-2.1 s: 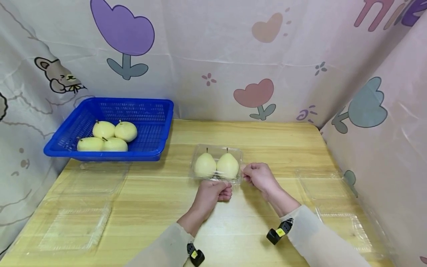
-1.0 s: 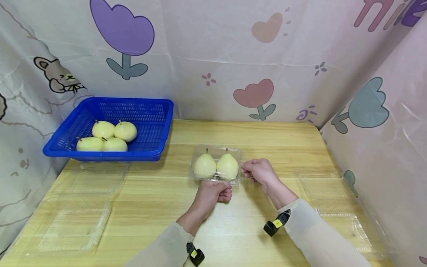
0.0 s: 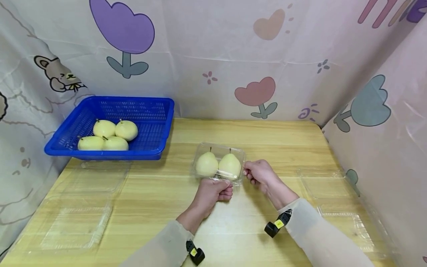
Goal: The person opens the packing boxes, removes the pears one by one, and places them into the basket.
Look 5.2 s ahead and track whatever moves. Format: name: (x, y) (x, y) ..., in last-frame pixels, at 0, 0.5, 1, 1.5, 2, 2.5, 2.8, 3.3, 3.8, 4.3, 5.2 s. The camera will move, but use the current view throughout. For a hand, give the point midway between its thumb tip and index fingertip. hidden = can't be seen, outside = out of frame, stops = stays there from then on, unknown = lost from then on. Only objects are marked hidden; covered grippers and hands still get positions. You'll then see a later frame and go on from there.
clear plastic clamshell box: (218, 163) (219, 164) (217, 163) (221, 159) (222, 154) (223, 153) (222, 153) (221, 158) stops
left hand: (227, 187) (228, 187) (229, 187) (230, 188) (231, 188) (232, 188) (226, 190) (196, 167) (198, 171) (201, 163) (209, 166)
right hand: (240, 170) (241, 171) (237, 160) (245, 143) (244, 137) (244, 136) (244, 137) (241, 145) (233, 166) (233, 169) unknown

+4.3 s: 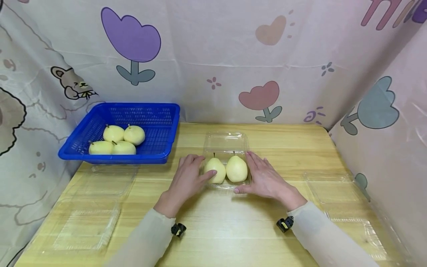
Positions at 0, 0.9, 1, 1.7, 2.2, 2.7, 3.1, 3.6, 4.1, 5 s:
pale yellow pear: (215, 171) (216, 171) (216, 171) (215, 168) (216, 166) (202, 151) (152, 129) (148, 142) (149, 147) (147, 147)
left hand: (205, 166) (214, 169) (214, 170) (211, 169) (212, 168) (197, 152) (149, 130) (143, 144) (142, 145) (139, 147)

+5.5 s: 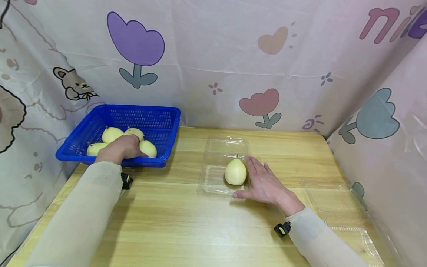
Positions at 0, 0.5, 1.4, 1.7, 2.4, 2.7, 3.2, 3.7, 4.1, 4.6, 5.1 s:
left hand: (136, 152) (139, 148) (138, 149) (139, 147) (191, 143) (207, 157) (229, 161) (233, 169) (232, 172) (225, 170) (223, 172)

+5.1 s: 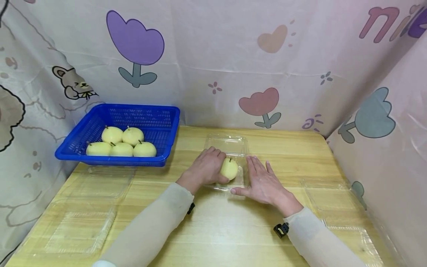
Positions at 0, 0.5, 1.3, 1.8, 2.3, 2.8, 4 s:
pale yellow pear: (228, 169) (220, 155) (156, 121) (153, 129) (157, 134) stops
left hand: (223, 171) (213, 158) (148, 122) (144, 130) (150, 138) (149, 137) (153, 130)

